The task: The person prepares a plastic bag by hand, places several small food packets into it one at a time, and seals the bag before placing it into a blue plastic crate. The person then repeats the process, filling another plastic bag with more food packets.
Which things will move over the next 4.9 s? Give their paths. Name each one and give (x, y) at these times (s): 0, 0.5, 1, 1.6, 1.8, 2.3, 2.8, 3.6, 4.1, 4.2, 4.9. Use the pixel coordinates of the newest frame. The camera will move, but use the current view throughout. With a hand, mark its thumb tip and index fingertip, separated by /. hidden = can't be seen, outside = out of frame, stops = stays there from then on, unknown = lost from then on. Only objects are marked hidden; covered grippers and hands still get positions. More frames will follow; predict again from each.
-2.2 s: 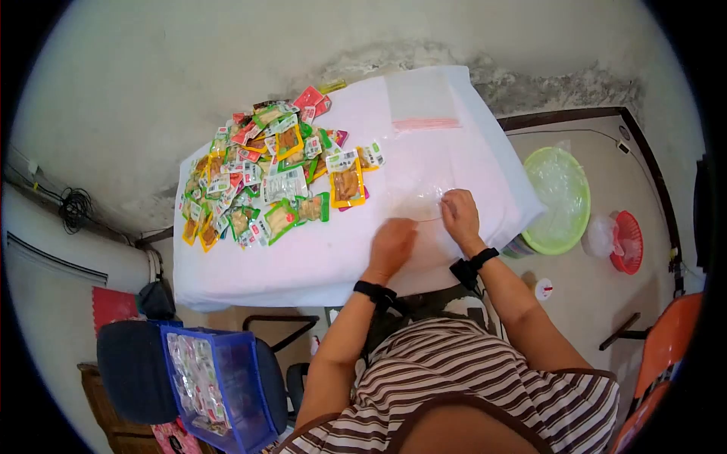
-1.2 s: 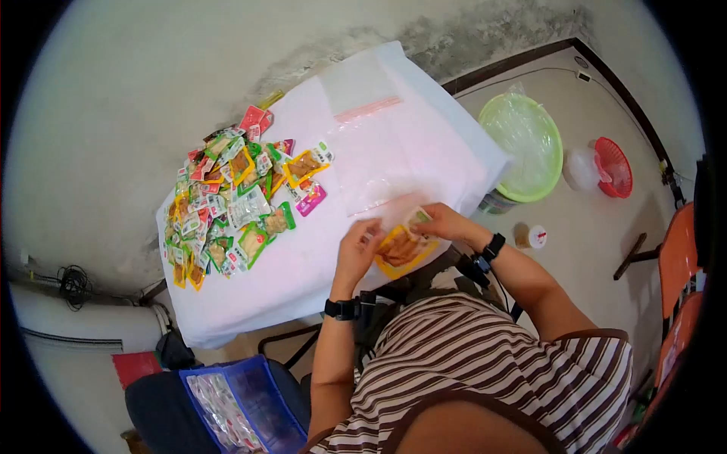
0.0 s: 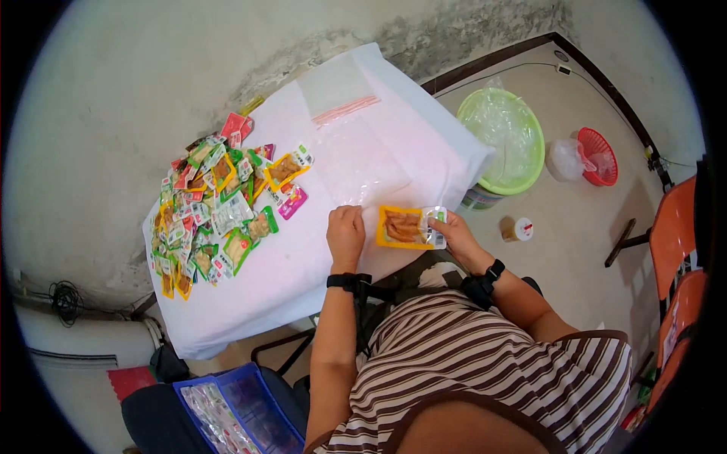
clear zip bag: (361, 165) (359, 162) (364, 168) (364, 171) (362, 163) (363, 152) (368, 151) (368, 150) (366, 155) (368, 154) (376, 157)
yellow snack packet: (411, 227) (401, 220) (393, 189) (382, 178) (380, 164) (381, 152) (381, 135) stops
pink and white snack packet: (290, 201) (290, 201) (290, 201) (290, 201) (290, 201) (290, 201) (290, 201) (290, 201) (292, 197) (297, 198) (340, 237)
yellow snack packet: (289, 167) (289, 167) (289, 167) (289, 167) (289, 167) (289, 167) (289, 167) (289, 167) (289, 167) (284, 172) (307, 201)
left hand: (360, 210)/(359, 208) (355, 211)/(356, 207) (363, 217)/(365, 213) (394, 230)/(392, 213) (401, 219)/(390, 196) (404, 205)/(390, 180) (399, 187)/(387, 159) (405, 183)/(381, 153) (307, 210)/(292, 197) (310, 213)/(297, 200) (328, 236)/(318, 222)
right hand: (429, 217)/(422, 214) (421, 210)/(414, 206) (411, 201)/(408, 195) (416, 190)/(409, 178) (414, 189)/(411, 184) (411, 186)/(412, 186) (410, 187)/(411, 187) (410, 186)/(410, 184) (410, 187)/(412, 184) (415, 184)/(418, 182) (340, 227)/(342, 220)

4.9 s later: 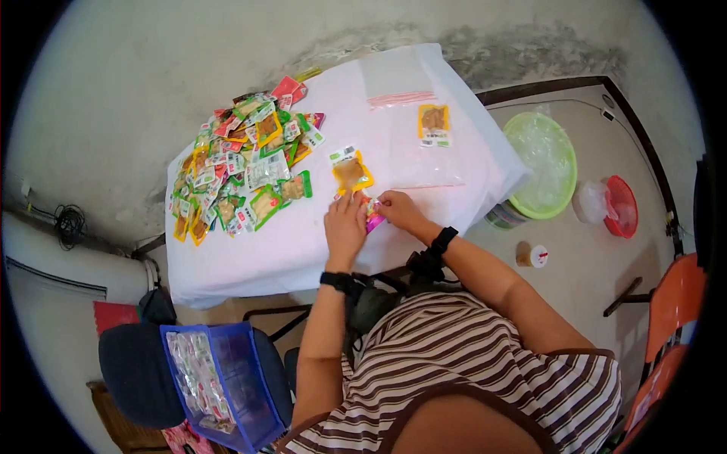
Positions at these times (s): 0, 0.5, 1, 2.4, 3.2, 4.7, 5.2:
pink and white snack packet: (373, 215) (430, 235) (441, 227) (420, 171) (405, 141) (393, 139) (393, 139)
green snack packet: (293, 187) (293, 187) (293, 187) (293, 187) (293, 187) (351, 201) (472, 210)
left hand: (362, 209)/(356, 194) (398, 195)/(396, 180) (402, 182)/(401, 182) (416, 197)/(416, 193) (415, 199)/(415, 195) (332, 195)/(338, 186) (423, 191)/(423, 171)
right hand: (375, 206)/(377, 199) (449, 235)/(445, 231) (463, 228)/(460, 225) (445, 183)/(441, 174) (450, 150)/(418, 153) (392, 215)/(386, 206) (485, 209)/(481, 199)

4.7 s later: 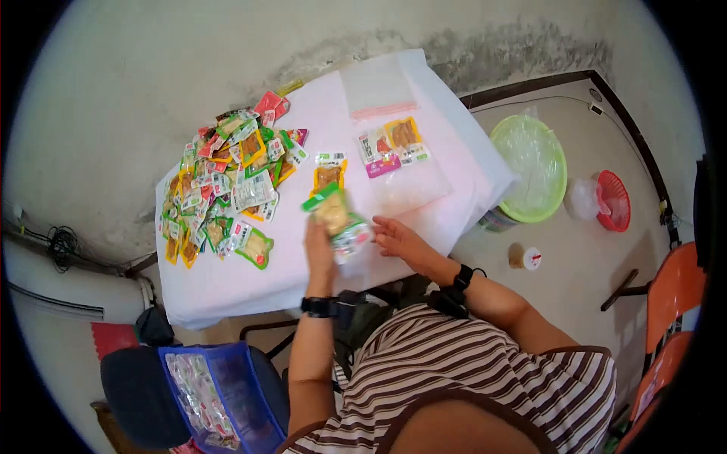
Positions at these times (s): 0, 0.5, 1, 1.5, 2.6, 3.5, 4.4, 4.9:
green snack packet: (337, 220) (461, 223) (429, 208) (420, 164) (404, 137) stops
light green snack packet: (250, 244) (250, 244) (250, 244) (250, 244) (250, 244) (250, 244) (444, 237) (428, 193)
left hand: (318, 216)/(323, 206) (409, 207)/(408, 187) (411, 189)/(412, 183) (410, 192)/(412, 185) (411, 189)/(412, 184) (292, 237)/(275, 225) (400, 206)/(393, 190) (406, 194)/(405, 191)
right hand: (379, 234)/(373, 224) (473, 222)/(469, 211) (437, 208)/(434, 200) (430, 182)/(425, 169) (421, 165)/(415, 157) (441, 192)/(426, 182) (465, 227)/(458, 214) (447, 197)/(447, 185)

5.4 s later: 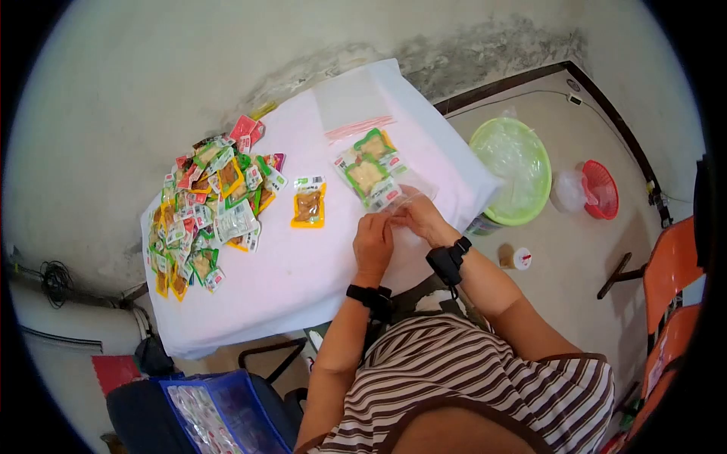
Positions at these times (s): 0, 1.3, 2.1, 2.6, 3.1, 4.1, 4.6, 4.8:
light green snack packet: (370, 182) (358, 168) stops
silvery white snack packet: (235, 221) (235, 221) (243, 228) (260, 228) stops
dark green snack packet: (206, 268) (206, 268) (206, 268) (204, 261) (215, 273) (228, 261) stops
yellow snack packet: (244, 239) (244, 239) (229, 240) (234, 235) stops
left hand: (386, 219)/(387, 214) (385, 223)/(385, 217) (285, 237)/(268, 221) (219, 266)/(198, 259) (217, 286)/(209, 279) (291, 244)/(264, 224) (318, 215)/(315, 197) (316, 223)/(314, 205)
right hand: (395, 195)/(389, 184) (392, 186)/(394, 170) (397, 217)/(392, 218) stops

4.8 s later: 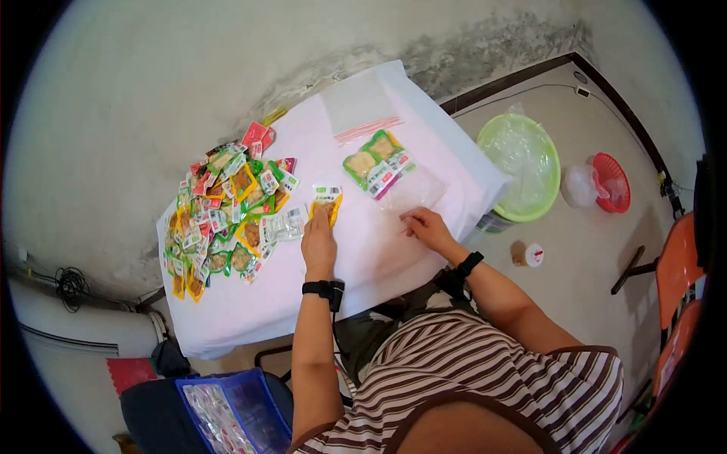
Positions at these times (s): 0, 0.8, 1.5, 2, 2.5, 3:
yellow snack packet: (326, 204) (319, 208) (316, 219) stops
left hand: (327, 224)/(325, 206) (329, 228)/(316, 208) (315, 188)/(301, 178) (312, 183)/(297, 175) (303, 187)/(292, 173) (285, 202)/(270, 185)

